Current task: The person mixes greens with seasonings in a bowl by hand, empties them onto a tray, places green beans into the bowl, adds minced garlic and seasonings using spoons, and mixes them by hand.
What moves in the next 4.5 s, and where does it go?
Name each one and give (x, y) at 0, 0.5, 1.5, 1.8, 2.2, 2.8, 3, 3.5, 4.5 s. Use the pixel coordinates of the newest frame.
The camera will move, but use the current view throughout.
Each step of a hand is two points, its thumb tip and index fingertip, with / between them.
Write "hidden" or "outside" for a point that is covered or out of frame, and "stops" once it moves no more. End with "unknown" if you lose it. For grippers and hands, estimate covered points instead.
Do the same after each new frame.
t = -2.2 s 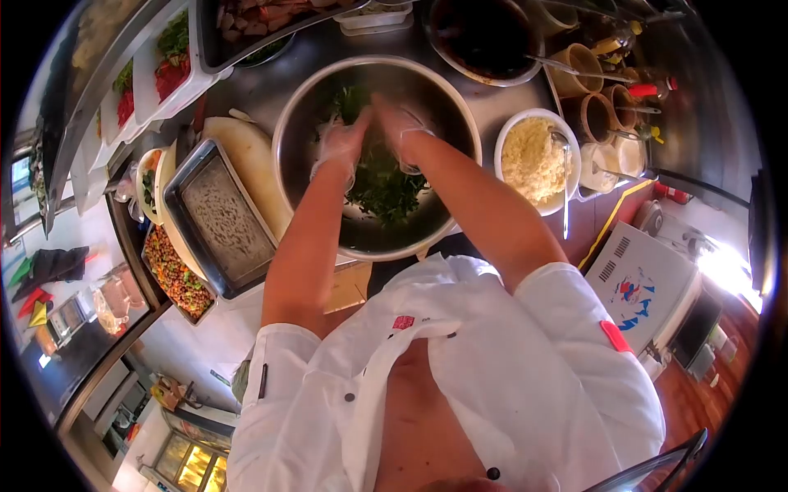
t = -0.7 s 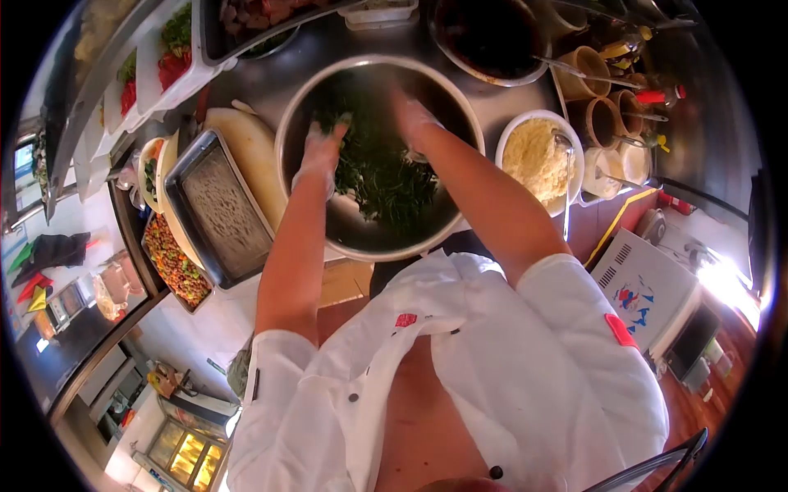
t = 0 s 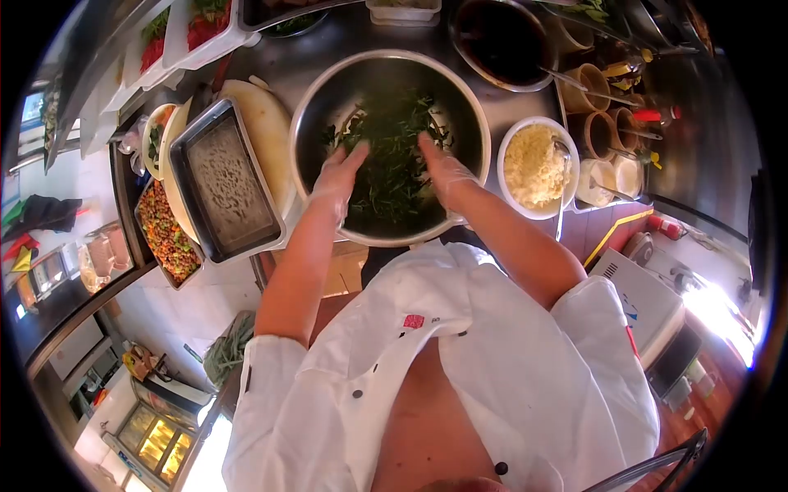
chopped leafy greens: (389, 157) (386, 143) (392, 152) (385, 160) (374, 136) (395, 170) (396, 163) (388, 163) (396, 172)
left hand: (366, 144)/(351, 145) (343, 131)/(330, 135) (392, 138)/(377, 135) (354, 183)/(363, 194) (371, 139)/(371, 145) (386, 113)/(356, 106) (361, 152)/(341, 162) (361, 193)/(376, 201) (389, 121)/(360, 112)
right hand: (420, 134)/(423, 148) (420, 114)/(427, 120) (397, 158)/(399, 171) (394, 106)/(402, 93) (368, 147)/(385, 126) (392, 98)/(384, 115) (430, 129)/(411, 150) (385, 105)/(395, 96) (387, 92)/(399, 103)

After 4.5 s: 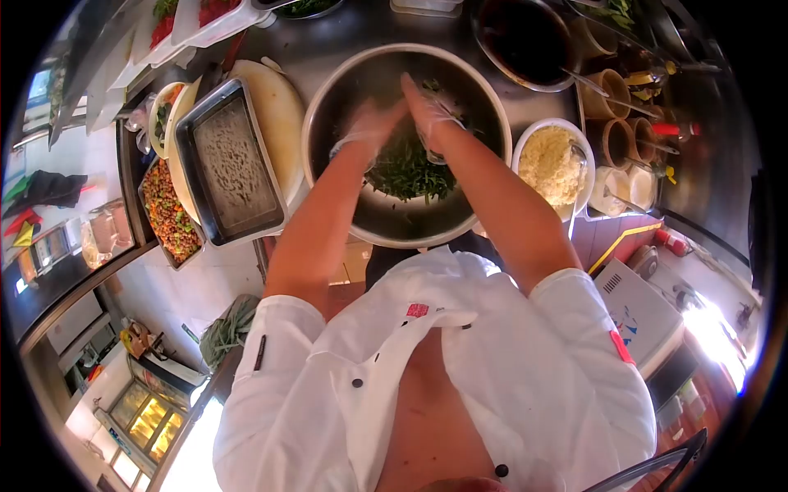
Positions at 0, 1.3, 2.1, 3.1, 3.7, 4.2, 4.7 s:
large steel mixing bowl: (406, 145) (406, 145) (406, 145) (400, 143) (164, 214) (129, 201) (123, 199)
chopped leafy greens: (408, 164) (393, 176) (416, 212) (409, 155) (135, 239) (149, 203) (172, 194)
rectangular steel tray: (230, 162) (230, 162) (230, 162) (230, 162) (229, 164) (227, 166) (214, 175)
left hand: (404, 111)/(374, 99) (370, 147)/(359, 127) (368, 180)/(352, 162) (336, 200)/(332, 193) (125, 301)/(114, 291) (118, 282)/(114, 280) (117, 282)/(105, 270)
right hand: (403, 80)/(415, 93) (409, 156)/(422, 131) (432, 187)/(431, 172) (495, 139)/(507, 133) (251, 163)/(271, 159) (262, 195)/(279, 189) (252, 205)/(268, 204)

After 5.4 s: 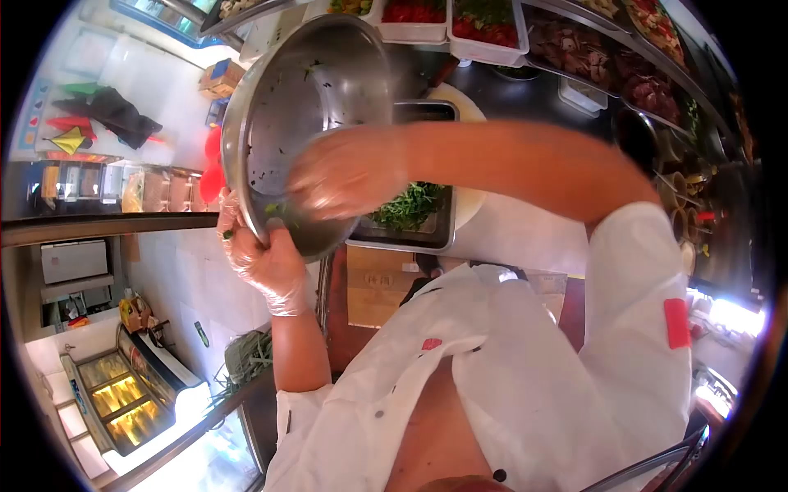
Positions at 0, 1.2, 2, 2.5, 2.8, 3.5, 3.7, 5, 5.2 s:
large steel mixing bowl: (310, 133) (327, 129) (335, 149) (313, 161) (308, 155) (360, 110) (371, 88) (303, 121) (278, 143)
chopped leafy greens: (408, 205) (408, 205) (408, 205) (408, 205) (408, 205) (408, 205) (408, 205) (403, 179) (392, 202)
left hand: (270, 228)/(256, 197) (276, 214)/(265, 196) (275, 212)/(268, 207) (263, 225)/(258, 208) (268, 222)/(259, 227) (281, 213)/(278, 192) (279, 204)/(279, 190) (256, 235)/(252, 245) (244, 261)/(218, 238)
right hand: (319, 209)/(316, 197) (282, 126)/(282, 117) (323, 85)/(323, 67) (358, 139)/(356, 127) (346, 60)/(340, 47) (401, 50)/(386, 42) (373, 114)/(357, 114) (382, 198)/(391, 206) (392, 151)/(398, 157)

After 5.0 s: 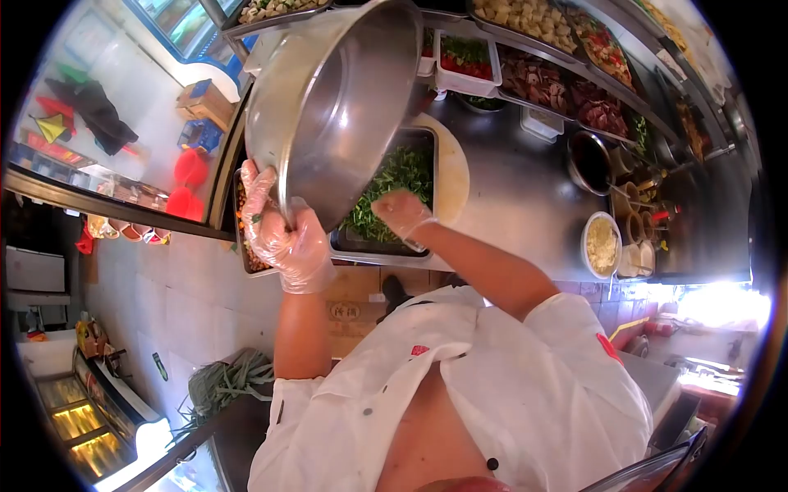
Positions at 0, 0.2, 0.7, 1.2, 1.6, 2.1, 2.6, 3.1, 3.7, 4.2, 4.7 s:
large steel mixing bowl: (335, 113) (313, 127) (434, 178) (535, 228) stops
chopped leafy greens: (392, 191) (386, 207) (387, 200) (387, 195) (387, 195) (399, 194) (484, 206) (660, 198) (661, 98) (705, 135) (705, 135)
rectangular steel tray: (385, 194) (385, 194) (385, 194) (385, 194) (389, 197) (399, 202) (507, 220) (676, 216) (673, 112) (706, 138) (706, 138)
dark rectangular steel tray: hidden hidden hidden hidden hidden hidden outside outside outside outside (639, 10)
green beans: hidden hidden hidden hidden hidden hidden outside outside outside outside (640, 4)
left hand: (288, 203)/(286, 209) (269, 230)/(251, 199) (407, 230)/(404, 207) (481, 252)/(469, 250) (379, 249)/(381, 257) (369, 257)/(366, 266) (437, 273)/(434, 281) (641, 243)/(638, 250) (667, 127)/(666, 130) (702, 93)/(689, 98) (649, 26)/(639, 23)
right hand: (379, 202)/(384, 212) (399, 153)/(399, 162) (552, 142)/(540, 144) (561, 241)/(554, 243) (542, 231)/(535, 234) (545, 228)/(540, 230) (555, 236)/(548, 239) (579, 244)/(576, 244) (624, 341)/(622, 343) (635, 305)/(633, 307) (632, 291)/(629, 293)

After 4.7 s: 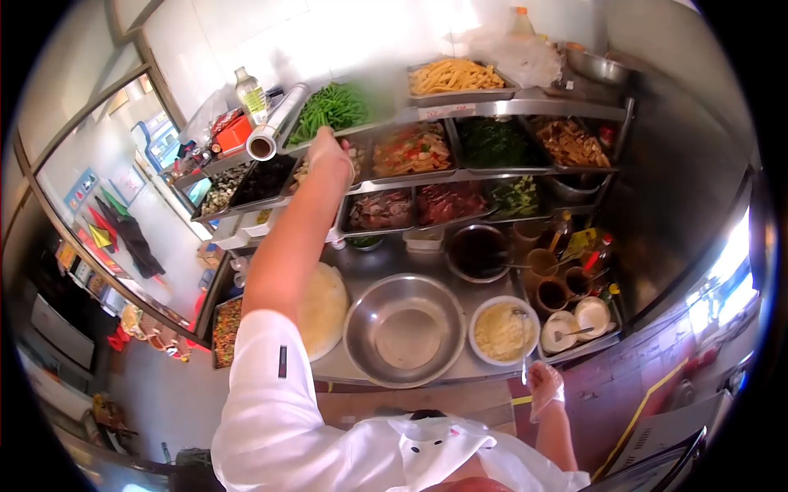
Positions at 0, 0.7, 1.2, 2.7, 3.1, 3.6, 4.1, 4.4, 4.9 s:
dark rectangular steel tray: (339, 116) (360, 344) (350, 299) (301, 314) stops
green beans: (332, 111) (359, 341) (411, 339) (394, 340) (416, 336) (425, 343) (428, 339) (421, 338) (410, 335)
long steel spoon: (523, 344) (523, 344) (523, 344) (523, 344) (523, 344) (530, 323) (533, 321) (537, 325) (543, 325)
left hand: (327, 130)/(330, 132) (306, 341)/(306, 345) (337, 286)/(329, 272) (280, 343)/(283, 347) (370, 367)/(366, 370) (367, 376)/(364, 373) (373, 365)/(369, 362) (369, 362)/(366, 359) (370, 354)/(372, 351)
right hand: (538, 365)/(537, 369) (508, 349)/(503, 350) (514, 382)/(506, 384) (457, 366)/(455, 369) (534, 355)/(529, 343) (531, 343)/(530, 332) (539, 325)/(538, 322) (542, 325)/(541, 326) (553, 325)/(548, 330)

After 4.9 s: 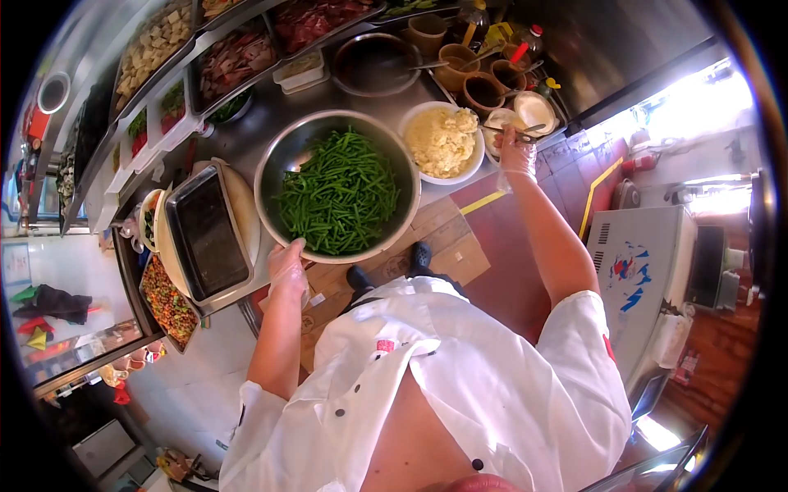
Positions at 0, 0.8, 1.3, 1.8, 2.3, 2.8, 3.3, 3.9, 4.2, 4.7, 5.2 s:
long steel spoon: (492, 128) (463, 133) (473, 139) (440, 146) (444, 148) (467, 138) (401, 148) (458, 132) (460, 147) (457, 160) (457, 160)
scoops of minced garlic: (464, 121) (351, 196) (351, 196) (349, 194) (352, 197) (353, 196) (352, 191) (345, 185) stops
left hand: (302, 239)/(301, 233) (298, 233)/(297, 225) (298, 233)/(295, 228) (296, 229)/(293, 226) (295, 227)/(292, 223) (295, 230)/(291, 226) (293, 228)/(293, 227) (298, 225)/(298, 224) (297, 225)/(298, 225) (281, 229)/(274, 231) (356, 188)/(351, 186)
right hand: (507, 126)/(500, 132) (472, 160)/(467, 147) (487, 138)/(481, 140) (457, 160)/(450, 153) (451, 169)/(448, 157) (483, 137)/(478, 140) (420, 171)/(417, 159) (465, 159)/(454, 144) (473, 172)/(462, 150) (532, 185)/(541, 182) (529, 126)/(526, 127)

